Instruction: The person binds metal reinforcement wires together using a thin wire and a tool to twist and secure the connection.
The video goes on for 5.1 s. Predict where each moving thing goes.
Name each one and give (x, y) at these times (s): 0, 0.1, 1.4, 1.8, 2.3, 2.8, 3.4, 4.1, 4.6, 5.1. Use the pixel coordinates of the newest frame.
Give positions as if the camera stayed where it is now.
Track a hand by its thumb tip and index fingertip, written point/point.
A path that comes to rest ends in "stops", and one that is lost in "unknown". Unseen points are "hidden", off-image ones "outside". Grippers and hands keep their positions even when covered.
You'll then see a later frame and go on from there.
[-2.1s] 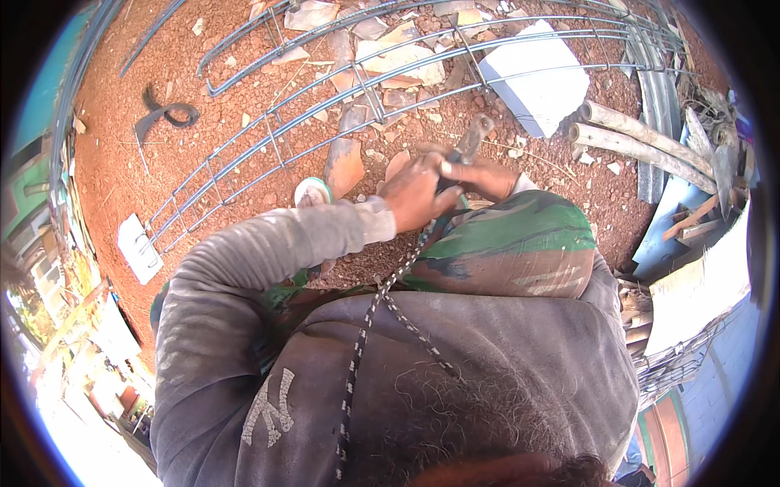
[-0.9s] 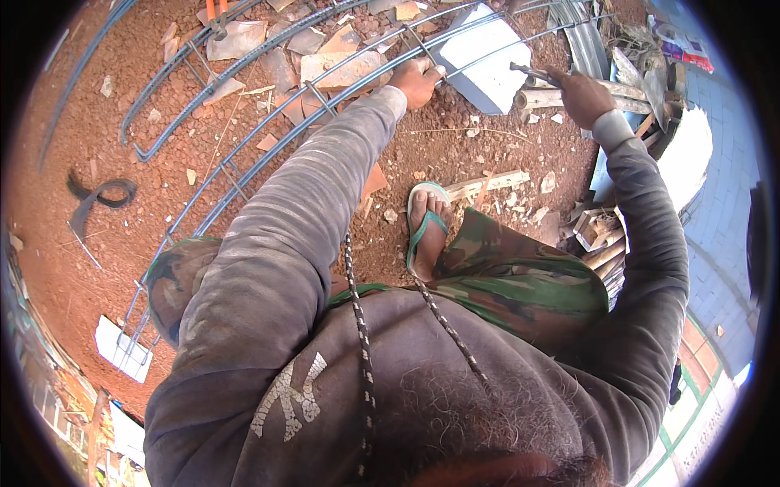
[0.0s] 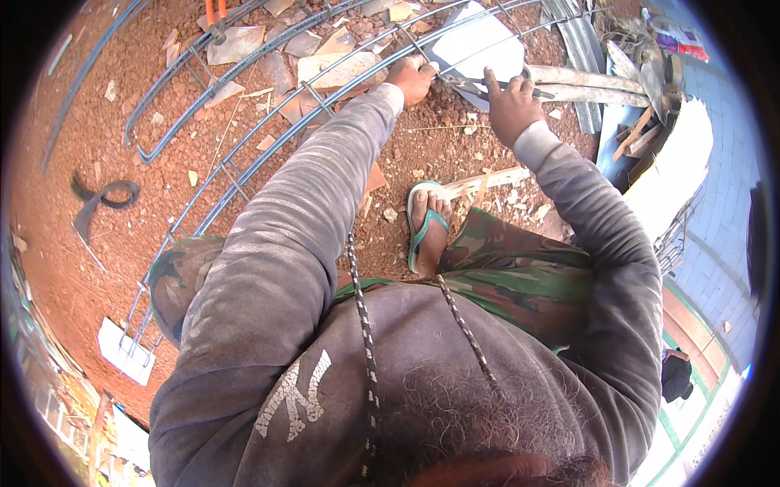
dark metal pincer pliers: (480, 86) (480, 86) (476, 113) (475, 97) (478, 109) (485, 97) (480, 107) (486, 92) (484, 84) (487, 102)
right hand: (505, 101)/(492, 68) (504, 99)/(491, 67) (475, 115)/(487, 131) (492, 116)/(507, 104) (484, 137)/(492, 141) (504, 113)/(518, 95) (490, 104)/(512, 134) (506, 107)/(526, 88) (512, 103)/(523, 107) (496, 121)/(506, 130)

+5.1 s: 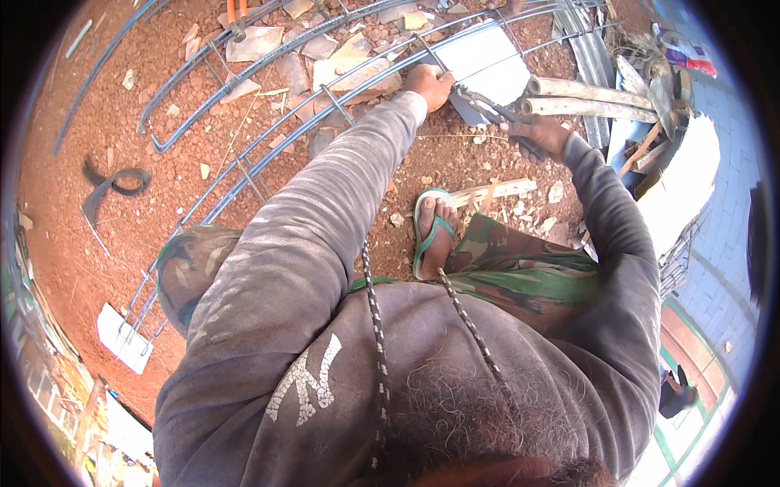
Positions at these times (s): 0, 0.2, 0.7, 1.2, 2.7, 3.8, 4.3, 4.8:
dark metal pincer pliers: (496, 113) (488, 128) (483, 131) (522, 177) (505, 193) stops
left hand: (453, 73)/(441, 82) (455, 76)/(444, 82) (449, 83)/(439, 89) (453, 89)/(437, 90) (437, 87)/(428, 90) (421, 78)/(415, 85) (428, 86)/(423, 80) (435, 91)/(411, 86)
right hand: (504, 131)/(513, 140) (497, 153)/(507, 160) (500, 150)/(491, 147) (528, 189)/(531, 184) (462, 106)/(454, 112) (471, 105)/(465, 99) (462, 100)/(459, 104) (463, 99)/(463, 99)

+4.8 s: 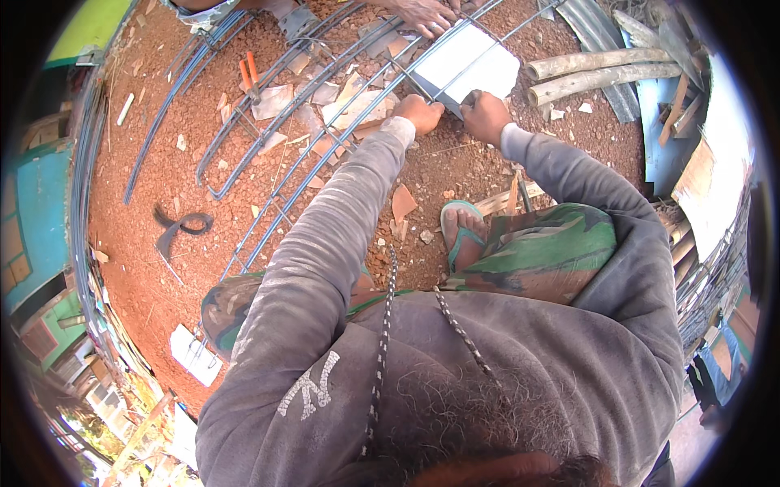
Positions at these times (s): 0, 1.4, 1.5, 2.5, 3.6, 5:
left hand: (440, 107)/(421, 108) (431, 111)/(428, 103) (431, 112)/(427, 103) (438, 91)/(435, 97) (435, 100)/(428, 106) (426, 94)/(428, 106)
right hand: (464, 108)/(467, 107) (465, 108)/(467, 107) (464, 110)/(466, 107) (462, 126)/(460, 122) (508, 188)/(505, 185) (444, 123)/(449, 143)

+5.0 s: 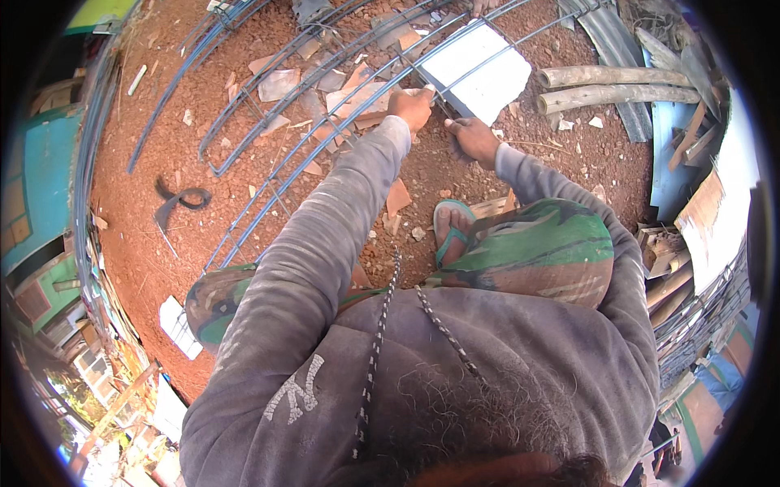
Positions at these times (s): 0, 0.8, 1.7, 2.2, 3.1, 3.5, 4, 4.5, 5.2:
thin tie wire: (442, 110) (452, 101) (440, 89) (441, 87) (449, 96) (448, 98) (454, 101) (450, 104) (450, 93)
left hand: (432, 89)/(433, 101) (443, 90)/(436, 101) (446, 91)/(439, 101) (448, 86)/(439, 94) (446, 88)/(437, 96) (443, 97)/(435, 98) (447, 103)/(438, 97) (443, 105)/(447, 98) (450, 103)/(447, 94)
right hand: (448, 120)/(450, 141) (462, 103)/(466, 105) (456, 88)/(454, 83) (459, 95)/(445, 78) (461, 106)/(459, 95) (459, 101)/(461, 97) (468, 108)/(467, 112) (457, 127)/(454, 111) (457, 83)/(462, 79)

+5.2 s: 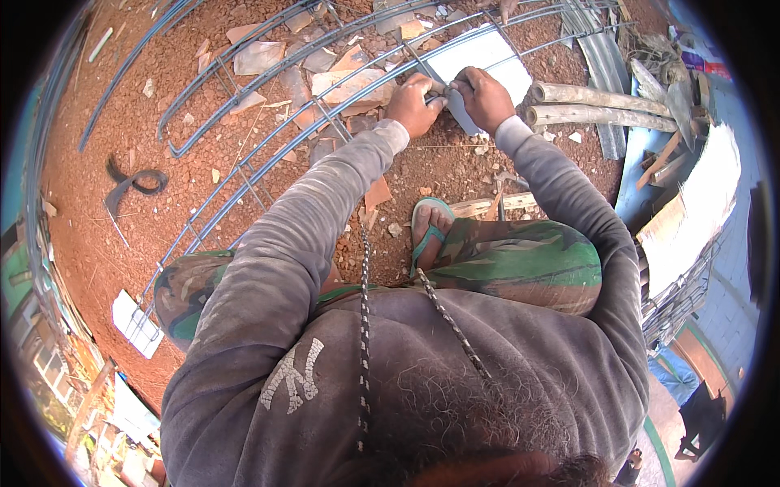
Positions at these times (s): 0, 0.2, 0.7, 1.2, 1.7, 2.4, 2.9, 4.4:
dark metal pincer pliers: (503, 197) (503, 197) (503, 197) (506, 195) (535, 179) (518, 156) (495, 106) (478, 114)
thin tie wire: (446, 93) (448, 93) (452, 96) (464, 92) (454, 88) (458, 88) (462, 87) (451, 91)
left hand: (444, 102)/(442, 93) (441, 102)/(441, 94) (440, 105)/(448, 96) (441, 103)/(443, 94) (437, 82)/(430, 93) (443, 83)/(436, 91) stops
right hand: (457, 84)/(461, 81) (459, 92)/(466, 91) (460, 91)/(452, 99) (495, 190)/(518, 172) (529, 173)/(535, 158) (526, 182)/(523, 177) (532, 128)/(500, 95) (512, 137)/(513, 108)

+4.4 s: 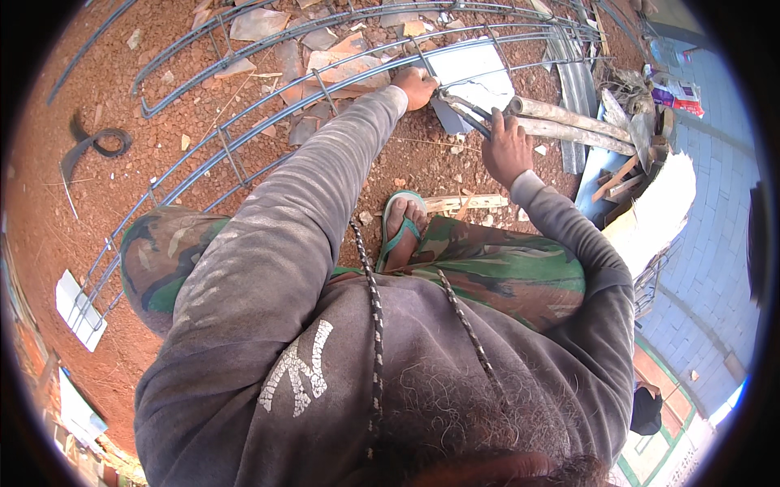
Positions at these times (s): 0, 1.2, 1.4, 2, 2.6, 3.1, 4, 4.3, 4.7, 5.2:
right hand: (492, 140)/(496, 114) (486, 131)/(494, 145) (474, 139)/(474, 148) (474, 136)/(475, 142) (486, 132)/(486, 124) (484, 132)/(487, 134) (481, 133)/(485, 134) (481, 133)/(487, 137) (460, 146)/(470, 154) (481, 131)/(501, 136)

